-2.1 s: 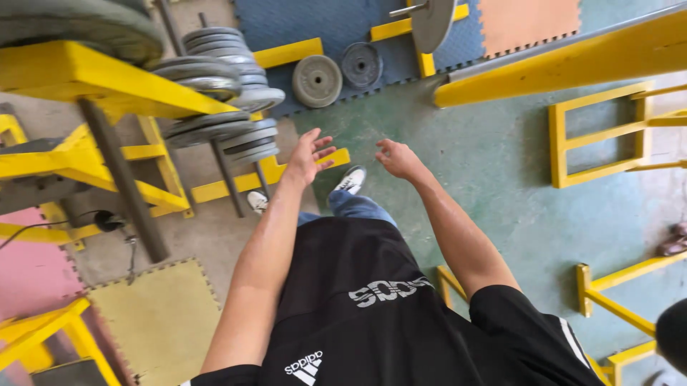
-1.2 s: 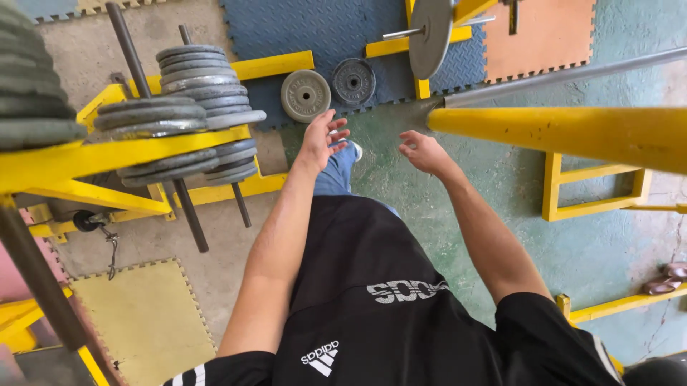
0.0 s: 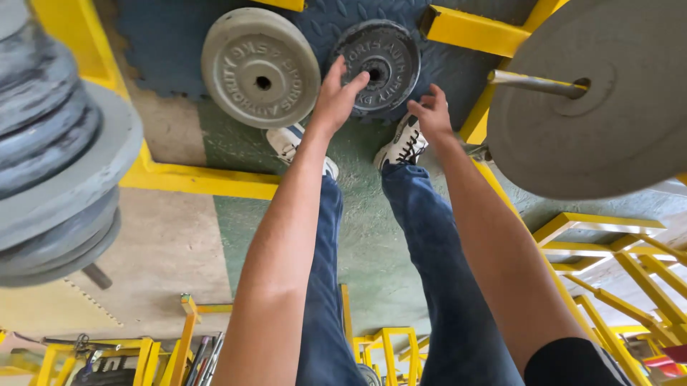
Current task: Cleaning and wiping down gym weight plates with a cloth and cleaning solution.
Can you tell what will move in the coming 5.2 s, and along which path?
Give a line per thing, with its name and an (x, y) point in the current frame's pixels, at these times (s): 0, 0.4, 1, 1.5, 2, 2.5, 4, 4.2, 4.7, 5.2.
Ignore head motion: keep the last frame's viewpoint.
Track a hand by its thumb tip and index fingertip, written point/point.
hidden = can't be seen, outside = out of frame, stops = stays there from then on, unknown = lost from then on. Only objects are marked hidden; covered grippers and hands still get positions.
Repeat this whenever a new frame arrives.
dark gray weight plate: (376, 71) (373, 77) (375, 80) (390, 96) (349, 190) outside hidden hidden hidden hidden
left hand: (365, 75)/(340, 55) (361, 67)/(330, 43) (373, 69)/(338, 54) (383, 93)/(371, 77) (344, 207)/(323, 185) unknown
right hand: (410, 103)/(432, 86) (398, 88)/(415, 69) (405, 99)/(420, 72) (405, 110)/(429, 81) (406, 122)/(398, 120) outside unknown

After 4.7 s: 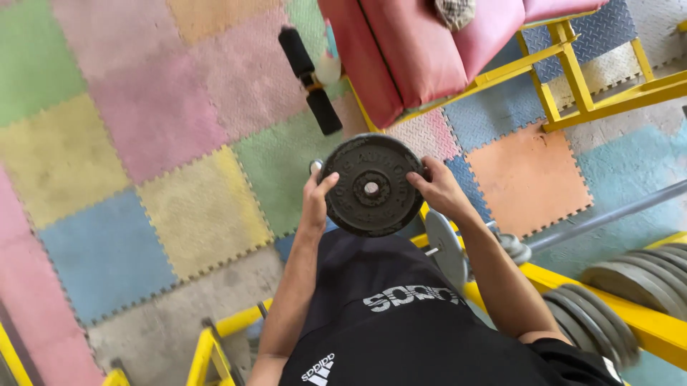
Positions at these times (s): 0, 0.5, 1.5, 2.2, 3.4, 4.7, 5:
dark gray weight plate: (371, 186) (357, 89) (421, 37) (416, 42) stops
spray bottle with teal and pink nozzle: (328, 62) (328, 62) (328, 62) (322, 64) (340, 52) (369, 61) (359, 52)
left hand: (334, 176)/(339, 164) (322, 61)/(329, 63) (390, 14)/(400, 18) (354, 31)/(352, 35) (341, 36)/outside (412, 28)/(407, 28) (386, 33)/(393, 2)
right hand: (409, 177)/(421, 179) (389, 90)/(399, 92) (444, 32)/(440, 35) (406, 2)/outside (342, 28)/(336, 7) (471, 19)/(466, 16) (399, 27)/(392, 40)

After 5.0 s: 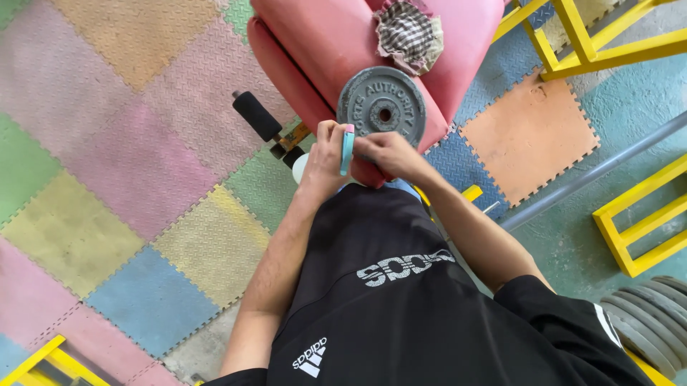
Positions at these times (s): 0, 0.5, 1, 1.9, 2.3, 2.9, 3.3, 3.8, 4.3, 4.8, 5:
spray bottle with teal and pink nozzle: (325, 161) (288, 149) (277, 135) (285, 129) stops
checkered cloth: (408, 35) (408, 35) (408, 35) (408, 35) (409, 28) (405, 49) (371, 110) (370, 135) (362, 141) (337, 91) (348, 65)
left hand: (348, 154)/(348, 126) (298, 173)/(271, 127) (284, 178)/(256, 137) (306, 145)/(283, 107) (358, 119)/(344, 83) (359, 126)/(340, 100) (339, 123)/(323, 104) (333, 129)/(319, 108) (328, 131)/(315, 112) (315, 132)/(303, 115) (315, 134)/(303, 118)
right hand: (360, 141)/(356, 146) (292, 149)/(299, 150) (283, 131)/(293, 132) (302, 118)/(299, 104) (395, 58)/(389, 49) (411, 60)/(409, 49) (373, 139)/(353, 106) (372, 161)/(356, 128) (362, 160)/(354, 134) (341, 111)/(334, 77) (348, 85)/(350, 51)

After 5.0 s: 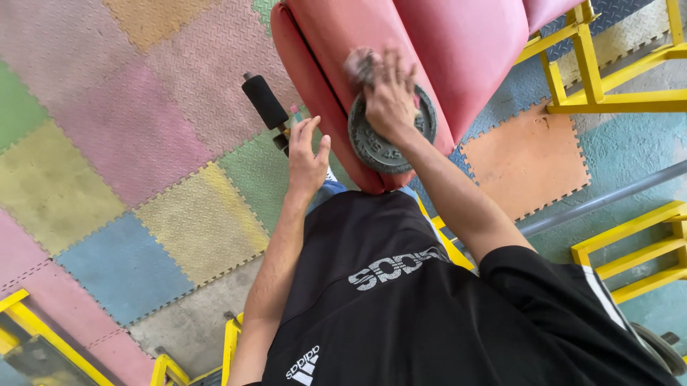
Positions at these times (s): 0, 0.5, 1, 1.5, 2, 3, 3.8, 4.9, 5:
checkered cloth: (368, 70) (365, 85) (361, 89) (357, 108) (396, 167) (382, 118) (405, 124) (398, 109) (404, 112)
left hand: (326, 137)/(317, 118) (327, 138)/(318, 119) (329, 136)/(320, 117) (333, 134)/(325, 115) (340, 134)/(333, 114) (359, 144)/(356, 120) (358, 139)/(355, 111) stops
right hand: (366, 92)/(374, 59) (350, 101)/(351, 85) (360, 109)/(358, 83) (347, 134)/(341, 110) (393, 188)/(382, 165) (379, 130)/(381, 117) (397, 143)/(396, 119) (392, 133)/(386, 104) (389, 138)/(389, 108)

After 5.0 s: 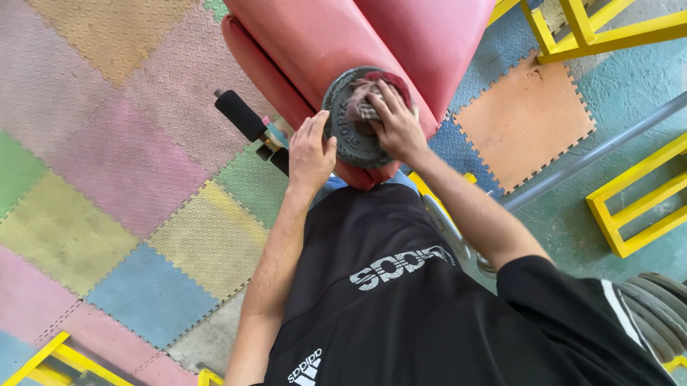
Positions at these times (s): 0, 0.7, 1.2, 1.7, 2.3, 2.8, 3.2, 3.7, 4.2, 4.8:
dark gray weight plate: (367, 118) (369, 118) (370, 116) (370, 117) (370, 117) (370, 117) (387, 118) (372, 108) (360, 122) (363, 120)
checkered cloth: (378, 101) (356, 79) (397, 116) (381, 142) (371, 158) (433, 123) (439, 137) (413, 126) (364, 90) (346, 120)
left hand: (334, 139)/(325, 112) (338, 144)/(326, 116) (334, 139)/(328, 113) (328, 144)/(317, 120) (334, 147)/(314, 120) (356, 167)/(394, 129) (398, 163)/(415, 123) (366, 131)/(338, 90) (347, 142)/(334, 136) (295, 123)/(318, 113)
right hand: (367, 130)/(361, 101) (352, 103)/(341, 72) (397, 128)/(410, 95) (376, 162)/(383, 132) (379, 185)/(358, 173) (439, 131)/(438, 107) (445, 138)/(442, 124) (418, 134)/(415, 116) (350, 103)/(352, 68) (331, 137)/(330, 106)

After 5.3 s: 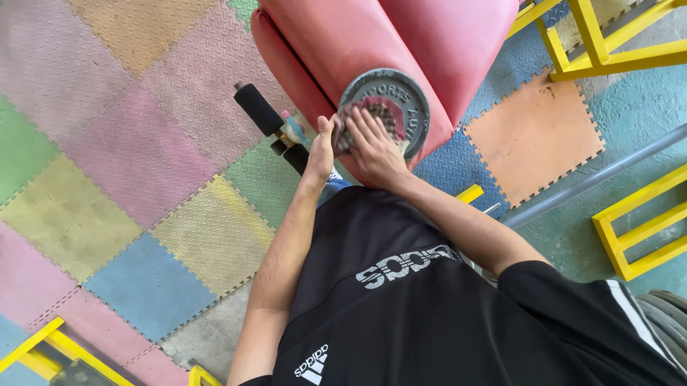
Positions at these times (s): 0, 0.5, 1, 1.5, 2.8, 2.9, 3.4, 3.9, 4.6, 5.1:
dark gray weight plate: (383, 117) (385, 117) (384, 117) (384, 118) (386, 119) (385, 118) (384, 118) (383, 118) (382, 125) (385, 173)
checkered cloth: (371, 124) (398, 132) (393, 120) (343, 102) (404, 92) (397, 81) (414, 121) (432, 44) (432, 55) (432, 55)
left hand: (319, 117)/(341, 111) (326, 119)/(336, 115) (329, 120)/(335, 115) (315, 130)/(317, 117) (340, 116)/(342, 110) (341, 115)/(341, 111) (352, 119)/(338, 113) (356, 123)/(324, 120) (358, 126)/(342, 118) (375, 148)/(368, 144)
right hand: (351, 149)/(350, 118) (393, 149)/(391, 126) (394, 103)/(394, 100) (337, 119)/(328, 102) (402, 96)/(407, 71) (396, 85)/(399, 59) (409, 137)/(411, 109) (428, 83)/(431, 61) (413, 104)/(424, 104) (412, 185)/(413, 186)

